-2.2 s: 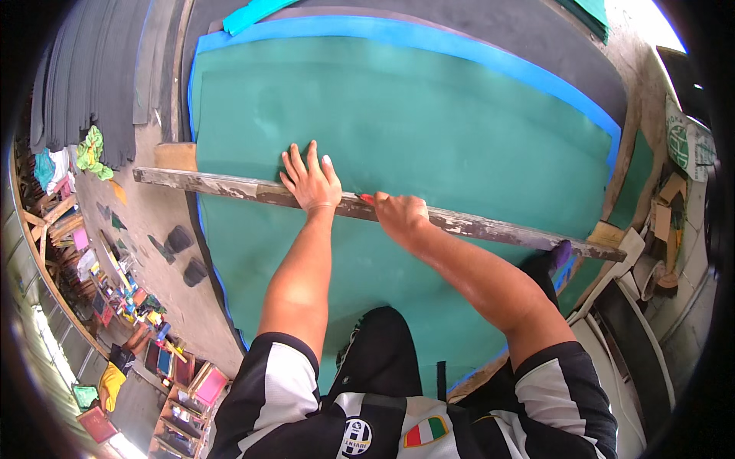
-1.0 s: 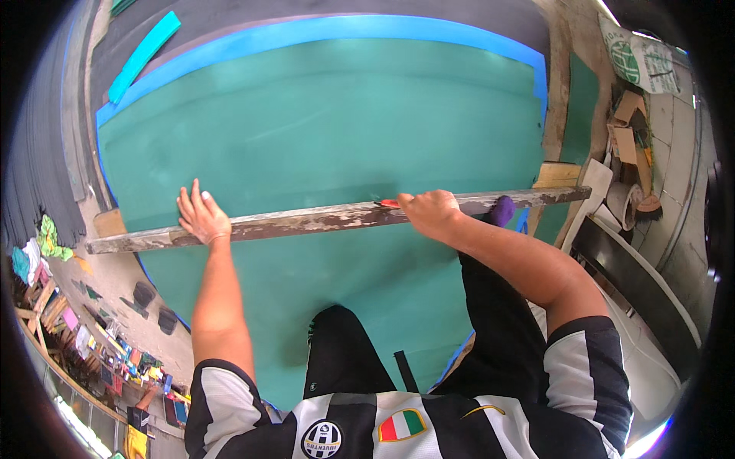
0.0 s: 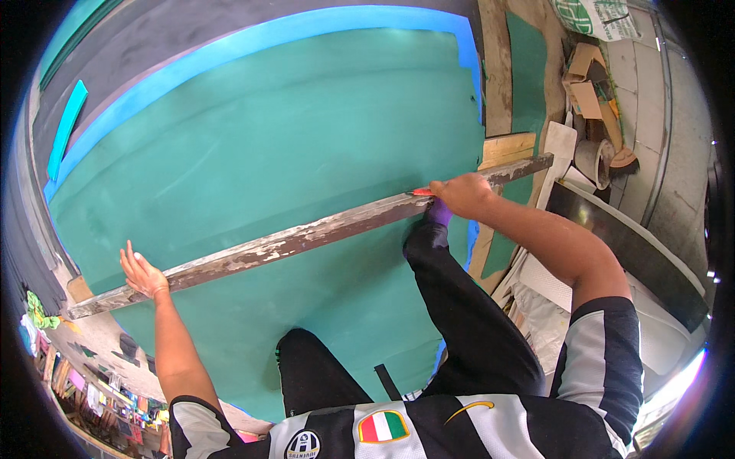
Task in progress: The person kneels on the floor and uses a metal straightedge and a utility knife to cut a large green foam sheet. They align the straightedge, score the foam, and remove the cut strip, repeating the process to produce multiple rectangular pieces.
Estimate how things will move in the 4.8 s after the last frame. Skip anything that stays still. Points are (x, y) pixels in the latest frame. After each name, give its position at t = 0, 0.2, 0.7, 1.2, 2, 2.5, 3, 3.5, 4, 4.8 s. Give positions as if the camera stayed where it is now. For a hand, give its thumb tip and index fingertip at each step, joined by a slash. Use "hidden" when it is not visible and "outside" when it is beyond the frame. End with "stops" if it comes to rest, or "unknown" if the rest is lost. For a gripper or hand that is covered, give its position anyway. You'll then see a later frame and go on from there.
long worn metal straightedge: (241, 257) (241, 257) (241, 257) (241, 257) (241, 257) (259, 218) (269, 245) (267, 267) (257, 292) (257, 292)
red utility knife: (426, 192) (434, 189) (473, 178) (486, 175) (512, 167) (354, 202) (357, 229) (296, 288) (307, 292) (307, 292)
long green foam strip: (235, 155) (235, 155) (235, 155) (235, 155) (235, 155) (235, 155) (235, 155) (235, 155) (235, 155) (243, 133)
right hand: (447, 198)/(444, 189) (457, 194)/(451, 186) (492, 184)/(485, 175) (505, 182)/(501, 173) (527, 171)/(522, 163) (363, 199)/(368, 194) (368, 228)/(369, 221) (308, 281)/(305, 268) (301, 209)/(295, 194) (306, 203)/(286, 189)

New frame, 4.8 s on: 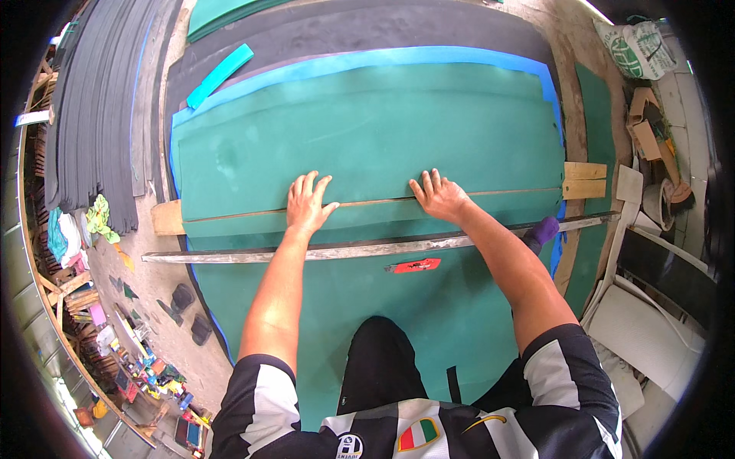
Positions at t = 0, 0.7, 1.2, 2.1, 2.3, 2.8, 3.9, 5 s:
long green foam strip: (367, 147) (366, 143) (371, 153) (394, 167) (405, 193) (367, 106) outside (344, 22)
left hand: (334, 205)/(328, 176) (301, 191)/(313, 171) (259, 208)/(266, 184) (237, 242)/(244, 218) (207, 297)/(211, 266) unknown
right hand: (428, 194)/(414, 178) (450, 182)/(442, 163) (491, 184)/(480, 170) (584, 197)/(575, 183) (621, 212)/(611, 195) unknown

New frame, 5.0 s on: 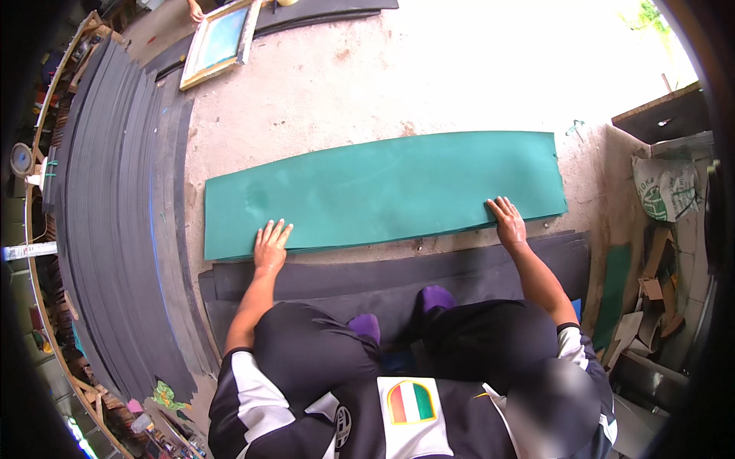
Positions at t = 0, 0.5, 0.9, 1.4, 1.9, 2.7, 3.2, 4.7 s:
long green foam strip: (385, 190) (404, 192) (389, 191) (375, 195) (385, 193) (411, 189) stops
left hand: (275, 247)/(289, 225) (274, 250)/(288, 221) (281, 244)/(295, 218) (285, 247)/(298, 220) (283, 249)/(294, 221) (304, 252)/(300, 224) (358, 222)/(349, 204) (432, 426)/(445, 426)
right hand: (503, 218)/(489, 198) (499, 221)/(485, 199) (505, 223)/(491, 199) (508, 225)/(492, 201) (501, 228)/(488, 202) (470, 233)/(479, 199) (468, 225)/(483, 189) (416, 452)/(415, 454)

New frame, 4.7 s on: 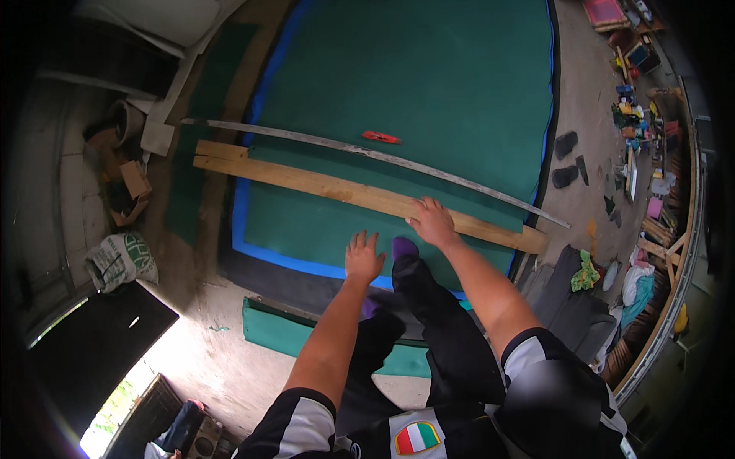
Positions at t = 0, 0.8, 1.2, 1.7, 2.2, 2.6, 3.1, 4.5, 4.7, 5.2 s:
long worn metal straightedge: (385, 157) (395, 163) (397, 149) (402, 105) (404, 103) (415, 126) stops
large green foam sheet: (408, 75) (408, 75) (408, 75) (408, 75) (408, 75) (417, 85) (427, 79) (426, 109) stops
left hand: (383, 255)/(374, 233) (382, 192)/(384, 174) (372, 195)/(380, 178) (372, 199)/(382, 180) (371, 202)/(382, 183) (368, 188)/(380, 174) (342, 164)/(354, 155) (308, 202)/(324, 186) (307, 205)/(323, 188) (318, 216)/(328, 194)
right hand: (409, 222)/(414, 200) (410, 175)/(409, 160) (411, 163)/(403, 149) (430, 119)/(422, 108) (433, 118)/(427, 106) (415, 181)/(423, 159) (445, 190)/(442, 177) (451, 234)/(452, 219) (450, 237)/(451, 221) (445, 242)/(447, 228)

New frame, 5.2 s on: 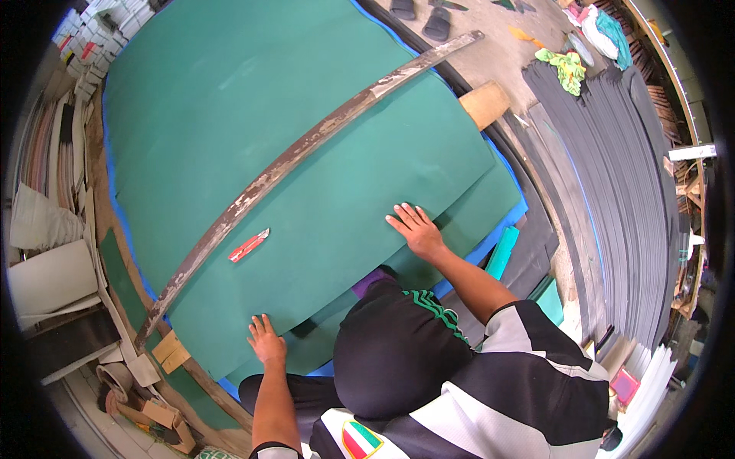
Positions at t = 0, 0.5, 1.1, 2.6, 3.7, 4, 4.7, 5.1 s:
large green foam sheet: (253, 155) (263, 129) (263, 129) (263, 129) (263, 184) (253, 187) (238, 195) (226, 203)
small turquoise template piece: (501, 255) (501, 255) (492, 225) (180, 338) (198, 299) stops
left hand: (279, 339)/(265, 314) (390, 265)/(393, 237) (418, 223)/(409, 209) (210, 343)/(215, 343) (313, 337)/(299, 307) (295, 335)/(291, 313) (307, 339)/(303, 317) (315, 338)/(311, 317)
right hand: (408, 229)/(389, 216) (452, 228)/(469, 213) (470, 223)/(490, 209) (186, 295)/(160, 283) (371, 285)/(351, 281) (375, 274)/(357, 265) (390, 272)/(372, 262) (396, 272)/(376, 262)

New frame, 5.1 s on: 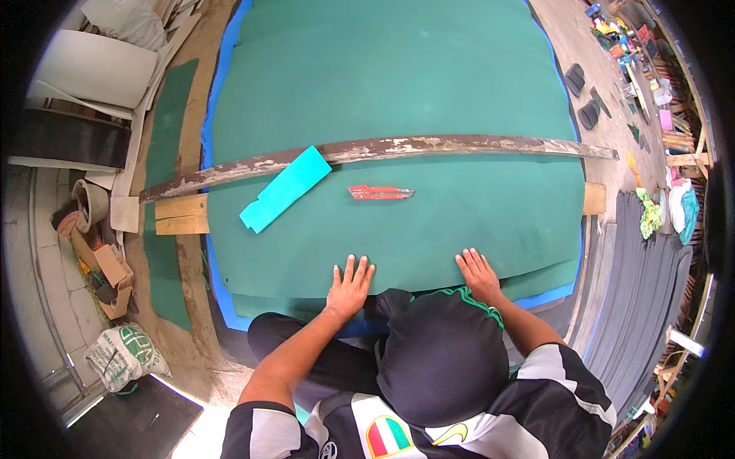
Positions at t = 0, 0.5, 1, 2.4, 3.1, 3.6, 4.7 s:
large green foam sheet: (388, 117) (380, 114) (203, 164) stops
small turquoise template piece: (286, 189) (286, 189) (286, 189) (240, 220) (219, 250) (219, 257) (218, 258)
left hand: (360, 286)/(371, 265) (359, 286)/(369, 265) (368, 242)/(352, 210) (238, 262)/(223, 260) (229, 250)/(238, 255) (223, 254)/(237, 255) (227, 255)/(235, 251)
right hand: (467, 273)/(459, 256) (464, 276)/(458, 258) (427, 191)/(430, 163) (280, 206)/(240, 210) (255, 234)/(224, 246) (251, 238)/(217, 249) (239, 225)/(225, 207)

